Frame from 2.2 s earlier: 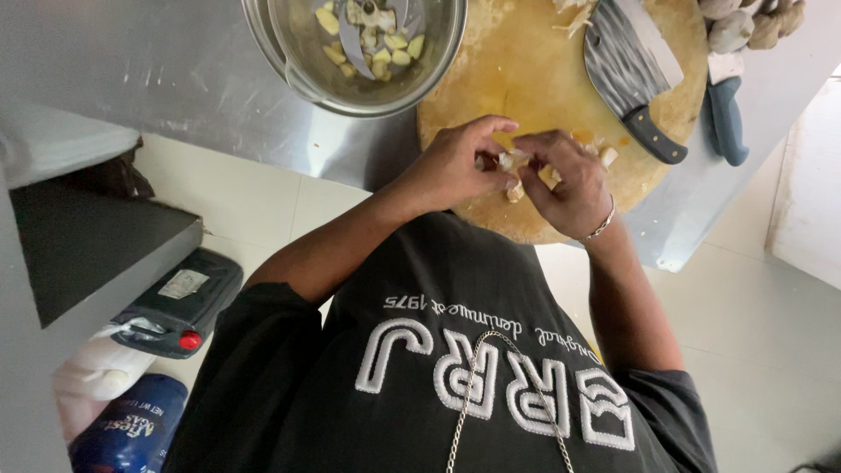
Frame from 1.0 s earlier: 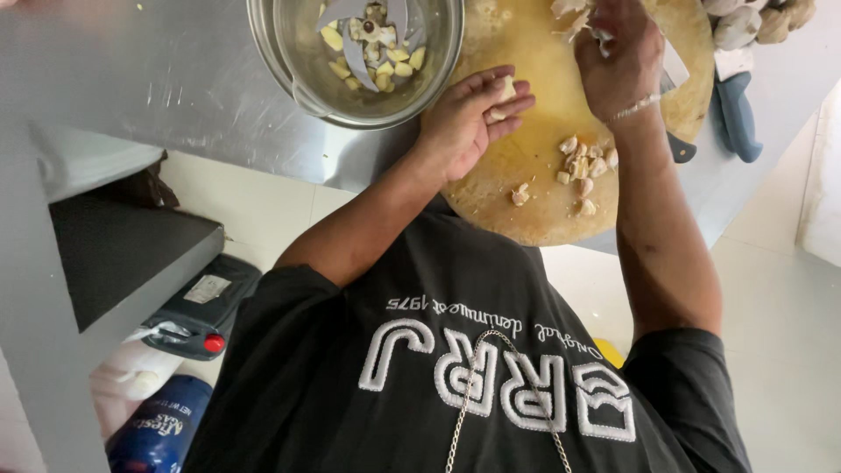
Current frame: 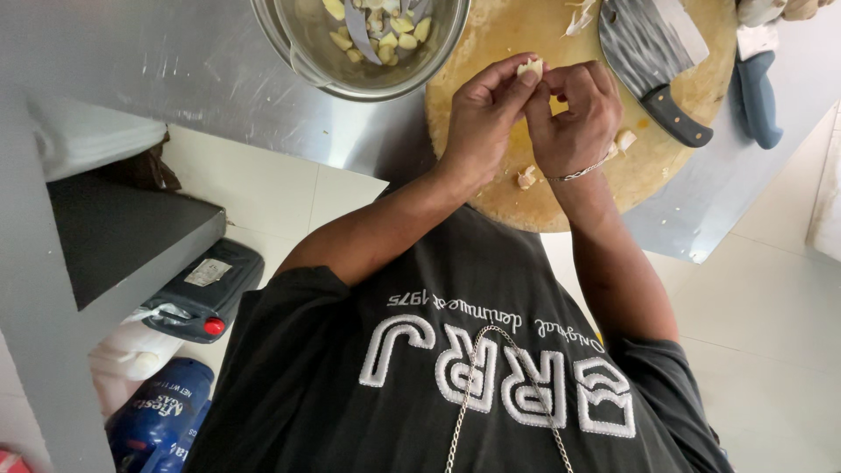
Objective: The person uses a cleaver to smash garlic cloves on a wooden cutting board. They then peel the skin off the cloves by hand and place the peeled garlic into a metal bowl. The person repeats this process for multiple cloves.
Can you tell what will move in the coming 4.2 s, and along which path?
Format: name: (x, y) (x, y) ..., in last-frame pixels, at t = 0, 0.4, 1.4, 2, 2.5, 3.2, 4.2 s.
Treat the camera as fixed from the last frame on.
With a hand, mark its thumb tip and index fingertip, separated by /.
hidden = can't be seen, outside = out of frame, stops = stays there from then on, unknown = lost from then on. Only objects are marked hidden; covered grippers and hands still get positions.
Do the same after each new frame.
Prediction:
garlic clove: (530, 68) (522, 93) hidden hidden hidden hidden hidden
small garlic clove: (503, 120) (503, 125) (391, 99) (506, 104) (518, 112) (517, 123) (517, 127)
left hand: (527, 77)/(537, 57) (512, 90)/(530, 77) (318, 35)/(377, 18) (507, 109)/(515, 57) (509, 111)/(512, 87) (513, 115)/(508, 80) (503, 134)/(508, 123)
right hand: (539, 80)/(548, 89) (548, 105)/(548, 109) (571, 69)/(573, 58) (506, 119)/(515, 98) (517, 126)/(524, 105) (521, 127)/(529, 124) (523, 134)/(527, 129)

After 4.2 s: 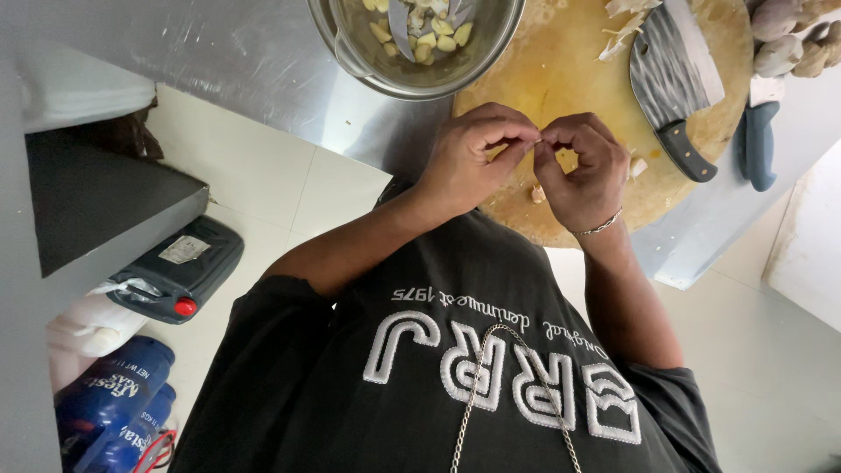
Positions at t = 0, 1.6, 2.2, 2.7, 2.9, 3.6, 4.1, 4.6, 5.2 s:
small garlic clove: hidden hidden (548, 176) (546, 162) (535, 160) (534, 172) (534, 170) (535, 170) (523, 148)
left hand: (525, 143)/(533, 133) (451, 77)/(454, 51) (515, 182)/(520, 164) (513, 171)/(517, 164) (529, 167)/(534, 159) (530, 171)/(532, 164) (532, 178)/(535, 158) (530, 172)/(538, 166) (515, 150)/(524, 147)
right hand: (544, 146)/(549, 141) (601, 112)/(604, 108) (554, 172)/(550, 178) (556, 162)/(559, 153) (543, 162)/(547, 156) (543, 170)/(562, 160) (541, 170)/(567, 165) (546, 172)/(575, 162) (619, 79)/(645, 82)

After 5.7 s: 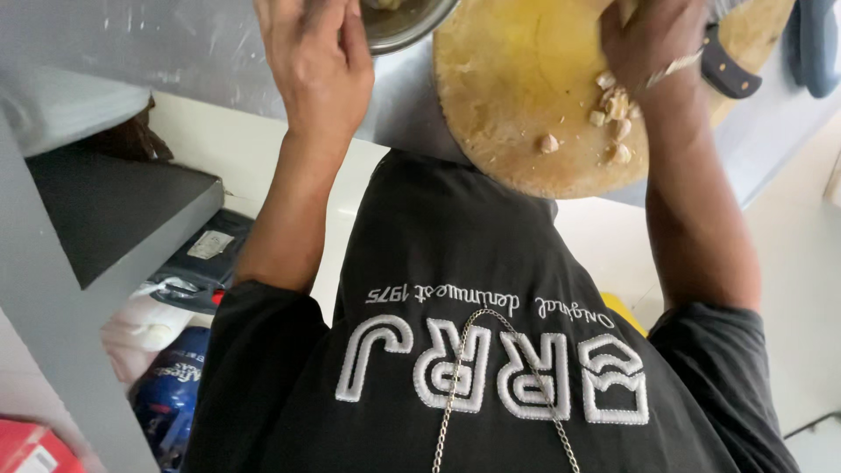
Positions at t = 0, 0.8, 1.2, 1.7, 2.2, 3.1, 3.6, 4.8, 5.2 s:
garlic clove: (548, 143) (548, 120) (534, 131) (539, 118) (533, 114) hidden hidden hidden hidden
garlic clove: hidden hidden hidden hidden hidden hidden (563, 80) (546, 101) (544, 103)

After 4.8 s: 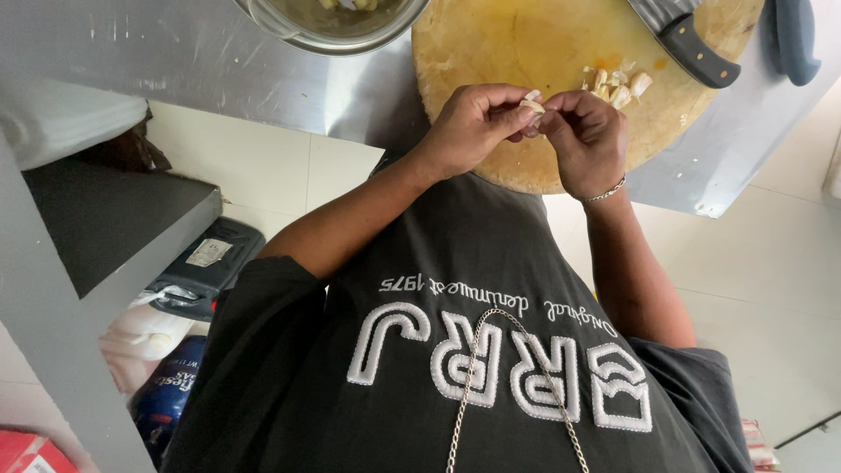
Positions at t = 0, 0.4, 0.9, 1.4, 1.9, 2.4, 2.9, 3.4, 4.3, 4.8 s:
garlic clove: (532, 104) (531, 106) (519, 103) (498, 80) (356, 11) hidden hidden hidden hidden hidden
garlic clove: hidden hidden hidden hidden hidden (616, 107) (601, 135) (552, 107) (554, 114) (526, 107)
left hand: (530, 112)/(543, 100) (527, 108)/(526, 94) (506, 100)/(516, 94) (476, 78)/(490, 80) (348, 12)/(342, 8) (469, 71)/(471, 42) (576, 88)/(571, 82) (542, 104)/(560, 82) (548, 116)/(557, 100) (520, 91)/(541, 84)
right hand: (546, 115)/(545, 116) (541, 117)/(545, 117) (560, 114)/(558, 112) (607, 26)/outside (639, 86)/(637, 80) (606, 106)/(616, 95) (584, 122)/(592, 121) (569, 119)/(572, 108) (568, 112)/(563, 114) (588, 105)/(581, 108)

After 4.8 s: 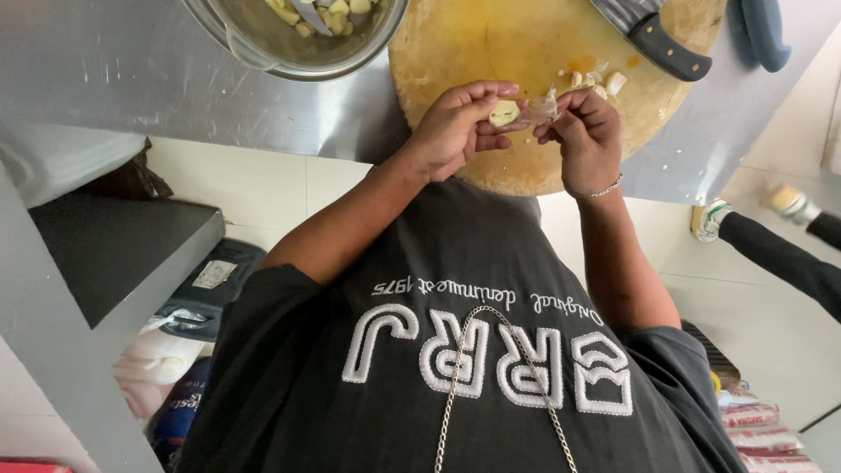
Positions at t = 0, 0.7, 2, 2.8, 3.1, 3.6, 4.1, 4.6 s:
garlic clove: (503, 113) (485, 116) hidden hidden hidden hidden hidden hidden
garlic clove: hidden (592, 150) (578, 129) (556, 129) (526, 135) (547, 147) (542, 135) (509, 131)
papery garlic skin: (532, 116) (574, 30) hidden hidden hidden hidden hidden hidden
left hand: (496, 98)/(516, 90) (487, 88)/(502, 104) (260, 5)/outside (519, 136)/(530, 110) (507, 146)/(513, 118) (538, 161)/(545, 138) (527, 127)/(536, 119) (485, 140)/(498, 119)
right hand: (562, 107)/(556, 111) (599, 30)/(594, 32) (570, 137)/(586, 131) (563, 139)/(573, 122) (538, 147)/(544, 130) (560, 144)/(561, 148) (544, 156)/(544, 158) (515, 156)/(514, 151)

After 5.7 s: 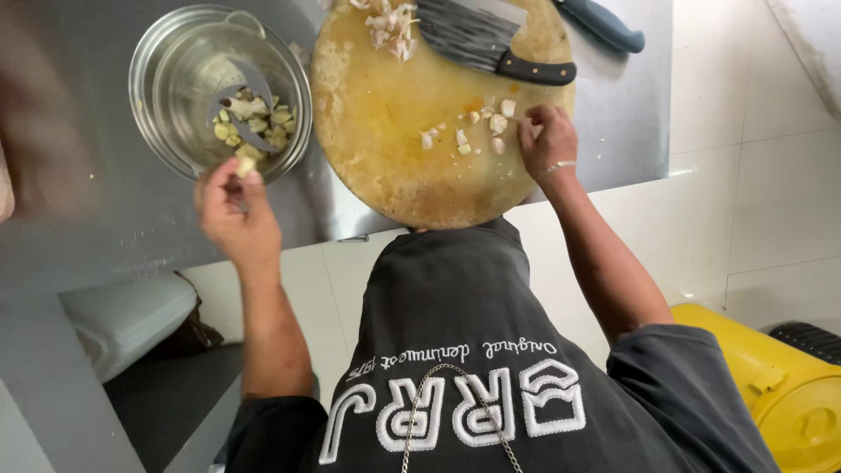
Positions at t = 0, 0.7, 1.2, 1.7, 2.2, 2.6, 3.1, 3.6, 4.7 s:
garlic clove: (507, 108) (498, 157) (484, 166) (481, 173) (475, 167) (469, 168) (458, 175) (459, 175) hidden
garlic clove: (498, 146) (498, 146) (498, 146) (498, 146) (498, 146) (498, 146) (498, 146) (498, 146) (522, 125)
left hand: (260, 174)/(247, 162) (489, 161)/(499, 142) (481, 180)/(486, 152) (486, 185)/(486, 160) (465, 173)/(469, 154) (461, 169)/(459, 149) (460, 183)/(457, 159) (452, 175)/(460, 158) (298, 154)/(286, 137)
right hand: (525, 124)/(529, 118) (512, 165)/(509, 168) (499, 165)/(500, 160) (495, 170)/(497, 169) (491, 164)/(487, 171) (482, 167)/(481, 173) (470, 175)/(468, 183) (469, 170)/(464, 179) (516, 124)/(529, 113)

